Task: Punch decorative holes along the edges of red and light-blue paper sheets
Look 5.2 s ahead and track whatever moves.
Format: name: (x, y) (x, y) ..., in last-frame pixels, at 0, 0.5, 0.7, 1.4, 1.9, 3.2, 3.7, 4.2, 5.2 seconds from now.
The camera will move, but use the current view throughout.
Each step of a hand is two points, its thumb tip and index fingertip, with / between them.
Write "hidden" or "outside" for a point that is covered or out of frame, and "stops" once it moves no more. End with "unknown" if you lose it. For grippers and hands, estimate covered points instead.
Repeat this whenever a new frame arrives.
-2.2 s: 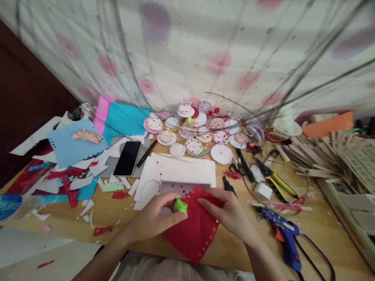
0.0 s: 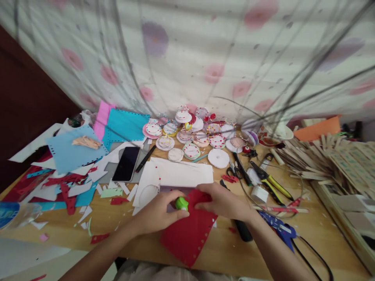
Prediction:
red paper sheet: (190, 229) (201, 226) (197, 223) (193, 222) (184, 237) (168, 206) (168, 206) (172, 202) (176, 196)
green craft hole punch: (182, 204) (161, 205) (152, 205) (172, 210) (176, 217) (188, 180) (186, 187) (187, 187) (190, 180)
left hand: (187, 213)/(188, 202) (163, 212)/(167, 198) (153, 208)/(154, 196) (178, 222)/(181, 205) (181, 228)/(182, 211) (176, 186)/(177, 187) (177, 186)/(181, 190) (180, 183)/(182, 189) (184, 176)/(184, 181)
right hand: (196, 210)/(193, 200) (218, 211)/(214, 205) (217, 219)/(211, 213) (205, 216)/(201, 215) (200, 223)/(199, 212) (185, 190)/(187, 179) (182, 201)/(184, 188) (184, 201)/(184, 185) (185, 191)/(184, 181)

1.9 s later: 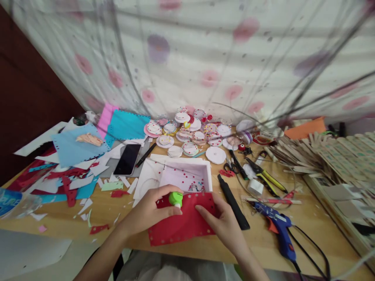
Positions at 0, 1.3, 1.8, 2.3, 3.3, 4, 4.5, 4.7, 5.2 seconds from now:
red paper sheet: (183, 219) (168, 191) (168, 191) (171, 187) (175, 183) (183, 184) (180, 183) (179, 183) (165, 206)
green craft hole punch: (176, 199) (187, 169) (185, 175) (186, 176) (189, 170) (185, 172) (190, 168) (196, 161) (198, 169)
left hand: (180, 208)/(182, 195) (175, 174)/(177, 176) (177, 174)/(181, 178) (179, 171)/(181, 176) (183, 165)/(183, 170) (187, 177)/(184, 169) unknown
right hand: (198, 205)/(197, 198) (184, 177)/(186, 168) (181, 187)/(183, 176) (183, 187)/(183, 174) (184, 179)/(183, 170) (188, 174)/(186, 172) (188, 175)/(188, 170) (192, 168)/(193, 162) (197, 175)/(196, 171)

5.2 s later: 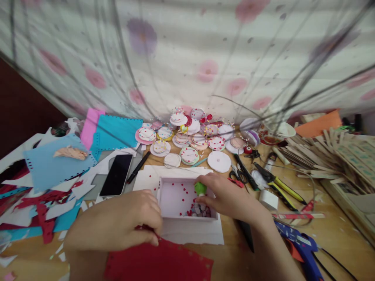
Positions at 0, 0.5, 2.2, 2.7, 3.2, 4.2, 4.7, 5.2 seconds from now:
red paper sheet: (159, 261) (189, 223) hidden (70, 144) stops
green craft hole punch: (200, 188) (214, 203) (221, 216) (201, 226) (217, 192) (227, 180) stops
shallow white box: (185, 198) (185, 198) (185, 198) (183, 199) (176, 183) (157, 178) (114, 170) (87, 175)
light-blue paper sheet: (59, 162) (59, 162) (59, 162) (77, 179) (97, 197) (203, 251) (203, 239) (194, 236)
left hand: (160, 242)/(155, 251) (169, 231)/(166, 238) unknown
right hand: (199, 197)/(198, 191) (213, 215)/(211, 203) (215, 221)/(217, 211) (198, 229)/(196, 216) (215, 196)/(214, 186) (228, 241)/(229, 253) (213, 203)/(208, 205) (205, 202)/(199, 201)

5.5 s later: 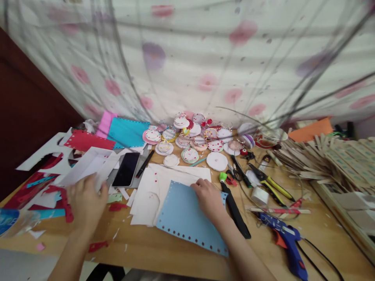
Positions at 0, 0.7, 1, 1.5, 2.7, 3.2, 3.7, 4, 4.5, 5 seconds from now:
light-blue paper sheet: (192, 216) (182, 218) (182, 217) (183, 216) (184, 214) (184, 215) (183, 216) (186, 217) (180, 217) (180, 219)
left hand: (108, 182)/(102, 175) (180, 213)/(178, 192) (180, 213)/(179, 191) (179, 212)/(179, 190) (180, 212)/(175, 191) (180, 213)/(175, 192) (180, 213)/(176, 191) (184, 207)/(185, 189) (164, 212)/(165, 191) (166, 208)/(171, 190)
right hand: (198, 189)/(192, 189) (187, 211)/(185, 191) (187, 211)/(186, 190) (185, 209)/(184, 189) (192, 204)/(186, 188) (189, 204)/(186, 188) (189, 203)/(186, 188) (189, 204)/(187, 188) (190, 203)/(195, 185) (196, 208)/(204, 190)

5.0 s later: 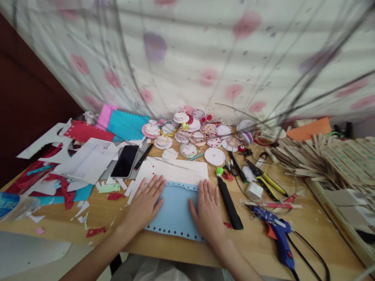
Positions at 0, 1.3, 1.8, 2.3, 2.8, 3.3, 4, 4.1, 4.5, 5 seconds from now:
light-blue paper sheet: (176, 209) (162, 192) (159, 196) (158, 196) (158, 197) (157, 197) (158, 201) stops
black utility knife: (230, 203) (230, 203) (229, 202) (208, 225) (207, 238) (206, 231) (207, 230) (208, 230) (208, 228) (206, 221)
left hand: (162, 198)/(168, 182) (184, 190)/(172, 164) (181, 193)/(171, 167) unknown
right hand: (191, 199)/(200, 183) (215, 211)/(211, 199) (236, 213)/(232, 204) (216, 238)/(212, 229) (218, 256)/(215, 239) (217, 247)/(215, 232) (221, 248)/(216, 228) (222, 247)/(216, 228) (220, 246)/(215, 227) (218, 237)/(212, 220)

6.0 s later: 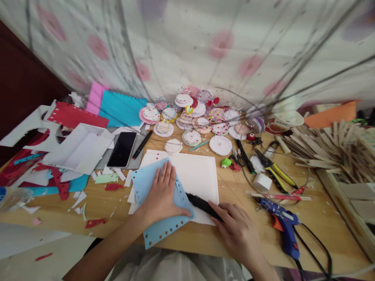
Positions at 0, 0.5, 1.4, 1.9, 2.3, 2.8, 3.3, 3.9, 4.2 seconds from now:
shallow white box: (79, 148) (79, 148) (79, 148) (79, 148) (79, 148) (79, 148) (79, 148) (68, 143) (71, 149)
light-blue paper sheet: (161, 202) (161, 202) (162, 201) (162, 202) (167, 197) (166, 196) (166, 196) (165, 196) (190, 226)
black utility knife: (205, 207) (199, 195) (187, 173) (188, 169) (226, 172) (224, 175) (231, 184) (231, 192) (231, 192)
narrow light-blue paper strip: hidden hidden hidden hidden (171, 165) (106, 155) (25, 144) hidden hidden
left hand: (190, 214)/(175, 166) (191, 216)/(176, 167) (191, 215)/(175, 167) (190, 215)/(175, 167) (172, 167)/(173, 166) unknown
right hand: (215, 216)/(209, 201) (205, 202)/(202, 188) (192, 178)/(191, 167) (195, 177)/(195, 167) (223, 181)/(223, 179) (221, 184)/(226, 174) (227, 194)/(232, 181) (184, 233)/(168, 216) (218, 240)/(209, 235)

